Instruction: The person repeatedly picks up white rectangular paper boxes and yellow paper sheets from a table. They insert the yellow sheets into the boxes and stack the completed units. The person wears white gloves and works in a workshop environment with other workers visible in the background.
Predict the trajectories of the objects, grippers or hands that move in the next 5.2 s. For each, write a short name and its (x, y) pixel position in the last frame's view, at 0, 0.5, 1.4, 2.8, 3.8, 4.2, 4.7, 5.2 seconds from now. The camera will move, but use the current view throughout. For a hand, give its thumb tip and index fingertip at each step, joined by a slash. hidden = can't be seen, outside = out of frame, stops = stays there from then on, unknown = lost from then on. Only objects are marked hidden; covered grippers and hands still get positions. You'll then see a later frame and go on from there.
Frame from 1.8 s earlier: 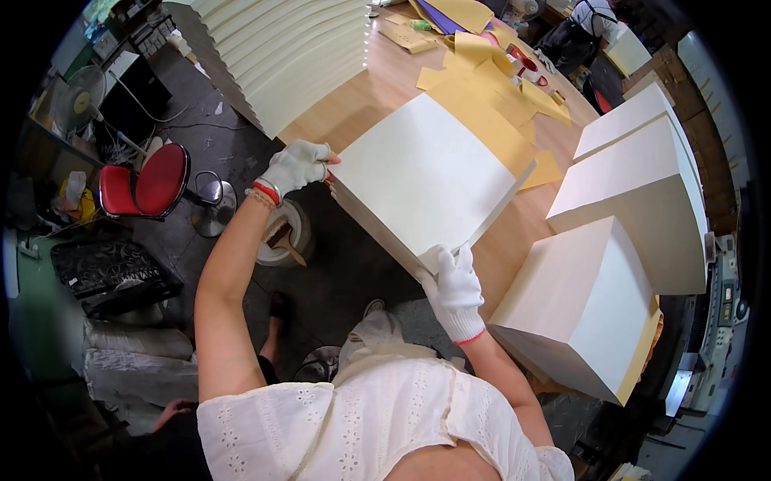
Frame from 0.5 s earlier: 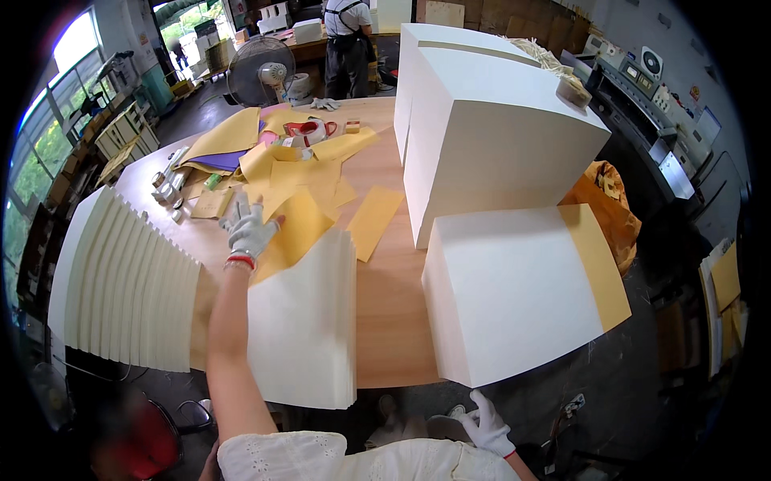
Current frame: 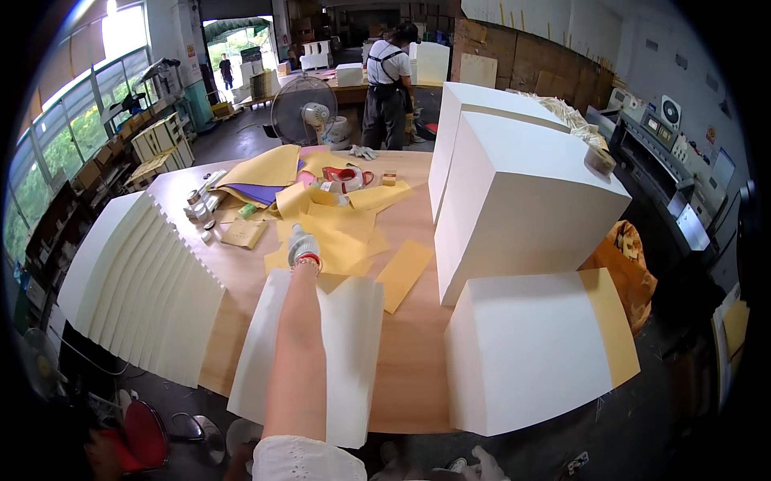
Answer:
yellow paper strip: (334, 240) (358, 252) hidden hidden hidden hidden hidden hidden
white paper bundle: (552, 343) (552, 343) (566, 319) (540, 319) (250, 303) (321, 296) (313, 368) (305, 364)
yellow paper strip: (612, 325) (612, 325) (602, 322) (602, 285) (444, 205) (349, 169) (326, 297) (311, 297)
left hand: (313, 238)/(305, 238) (342, 216)/(337, 204) (583, 374)/(593, 363) (611, 338)/(612, 312) (315, 418)/(180, 395) (466, 312)/(461, 263) (240, 402)/(235, 376) (245, 409)/(239, 394)
right hand: (464, 468)/(478, 446) (491, 469)/(501, 450) (550, 455)/(551, 436) (611, 361)/(611, 345) (408, 437)/(459, 384) (398, 394)/(390, 370) (355, 445)/(365, 398) (357, 445)/(351, 414)

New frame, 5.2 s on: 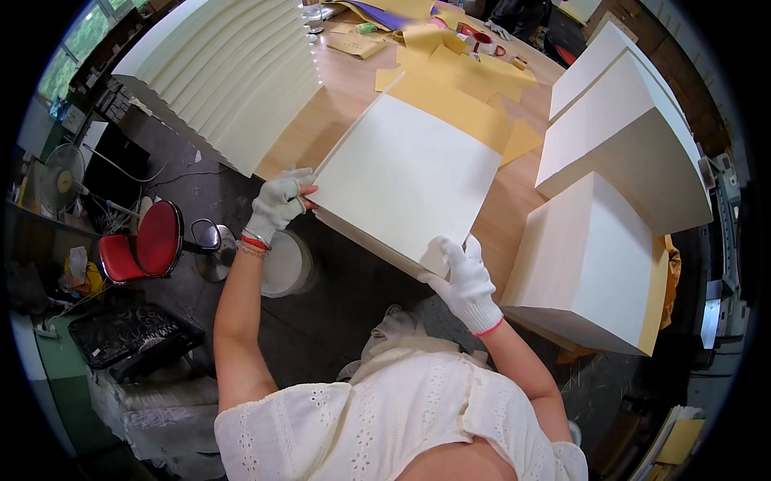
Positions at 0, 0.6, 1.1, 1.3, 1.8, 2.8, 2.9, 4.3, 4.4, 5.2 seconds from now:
white paper bundle: (412, 171) (411, 174) (444, 166) (444, 166) (444, 166) (444, 166) (444, 166) (444, 166) (444, 166) hidden
yellow paper strip: (451, 108) (451, 111) (454, 106) (461, 109) (525, 97) hidden hidden hidden hidden hidden
white paper bundle: (620, 262) (620, 262) (620, 262) (620, 262) (620, 262) (638, 270) (639, 267) (579, 105) (583, 86) (421, 157)
yellow paper strip: (657, 295) (657, 295) (657, 295) (657, 295) (657, 295) (653, 297) (655, 295) hidden hidden (455, 92)
left hand: (311, 203)/(315, 184) (304, 200)/(313, 187) (330, 198)/(339, 166) (424, 153)/(427, 127) (513, 89)/(517, 82) (626, 325)/(634, 319) (627, 323)/(635, 317) (592, 49)/(570, 29) (599, 28)/(576, 12) (394, 137)/(392, 109)
right hand: (426, 279)/(442, 240) (424, 279)/(441, 243) (435, 289)/(459, 249) (468, 310)/(493, 278) (513, 364)/(525, 350) (585, 379)/(594, 365) (593, 377)/(603, 364) (536, 301)/(584, 266) (527, 285)/(594, 244) (446, 205)/(452, 190)

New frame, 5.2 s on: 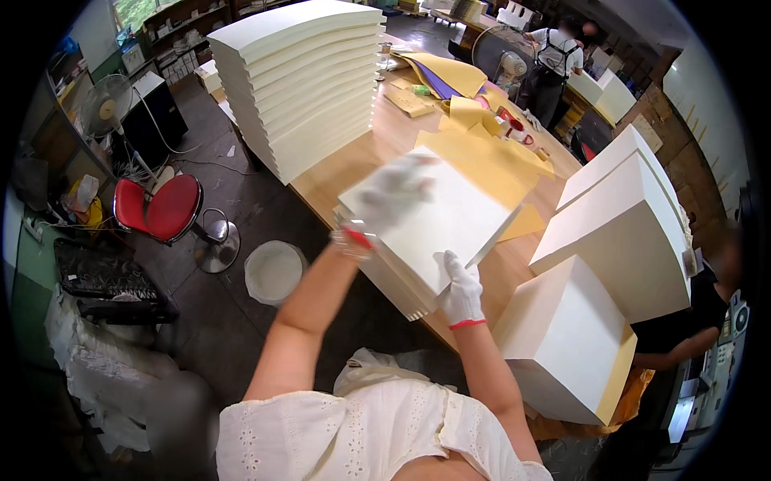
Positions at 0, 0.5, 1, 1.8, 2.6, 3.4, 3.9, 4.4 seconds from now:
white paper bundle: (440, 210) (423, 216) (421, 217) (461, 218) stops
white paper bundle: (593, 337) (593, 337) (593, 337) (593, 337) (593, 337) (600, 330) (597, 322) (586, 201)
yellow paper strip: (618, 373) (618, 373) (618, 373) (618, 373) (618, 373) (619, 371) (633, 358) hidden
left hand: (425, 186)/(430, 164) (323, 214)/(344, 198) (327, 209)/(321, 209) (432, 202)/(439, 178) (592, 365)/(607, 361) (586, 388)/(598, 386) (614, 383)/(630, 372) (625, 221)/(618, 169)
right hand: (449, 254)/(457, 245) (418, 306)/(440, 279) (419, 305)/(435, 281) (445, 350)/(466, 326) (510, 418)/(517, 409) (557, 434)/(569, 422) (606, 403)/(612, 386) (507, 363)/(534, 344)

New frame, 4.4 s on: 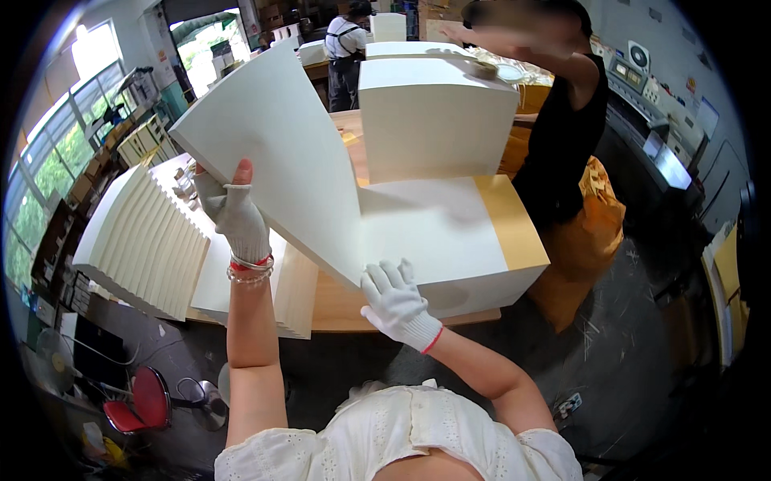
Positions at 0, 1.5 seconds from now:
white paper bundle: (287, 156) (259, 262)
left hand: (243, 159)/(216, 144) (210, 310)/(208, 294)
right hand: (372, 308)/(368, 277) (283, 308)/(291, 277)

